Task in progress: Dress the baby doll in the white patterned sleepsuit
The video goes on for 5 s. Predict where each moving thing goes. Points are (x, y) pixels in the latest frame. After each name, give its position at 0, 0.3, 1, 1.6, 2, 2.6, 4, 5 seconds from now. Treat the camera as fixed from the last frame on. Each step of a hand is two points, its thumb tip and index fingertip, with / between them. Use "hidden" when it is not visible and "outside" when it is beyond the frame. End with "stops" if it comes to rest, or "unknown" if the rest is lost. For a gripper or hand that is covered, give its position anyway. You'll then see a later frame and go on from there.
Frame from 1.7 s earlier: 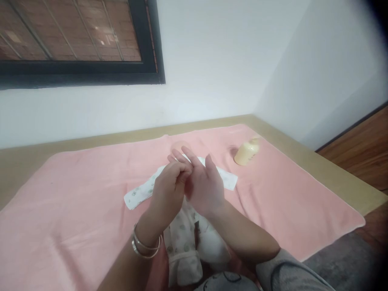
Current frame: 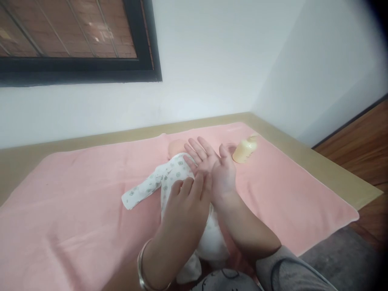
left hand: (200, 194)/(212, 179) (204, 200)/(213, 193) (192, 190)/(198, 183) (194, 203)/(199, 204) (194, 203)/(200, 203) (200, 220)/(200, 224) unknown
right hand: (222, 144)/(201, 135) (220, 141)/(194, 135) (196, 158)/(192, 152) (173, 172)/(166, 169) (171, 173)/(165, 171) (169, 181)/(164, 167) (173, 180)/(166, 170) (171, 179)/(167, 166)

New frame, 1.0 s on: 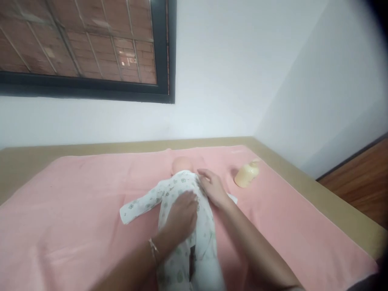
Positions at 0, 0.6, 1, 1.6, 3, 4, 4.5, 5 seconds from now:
left hand: (194, 210)/(201, 204) (195, 225)/(201, 227) (196, 225)/(202, 226) (201, 246)/(200, 251) unknown
right hand: (202, 177)/(197, 171) (178, 189)/(171, 185) (176, 190)/(170, 187) (172, 197)/(170, 182) (177, 197)/(171, 186) (174, 195)/(172, 182) (177, 190)/(176, 177) (181, 184)/(181, 173)

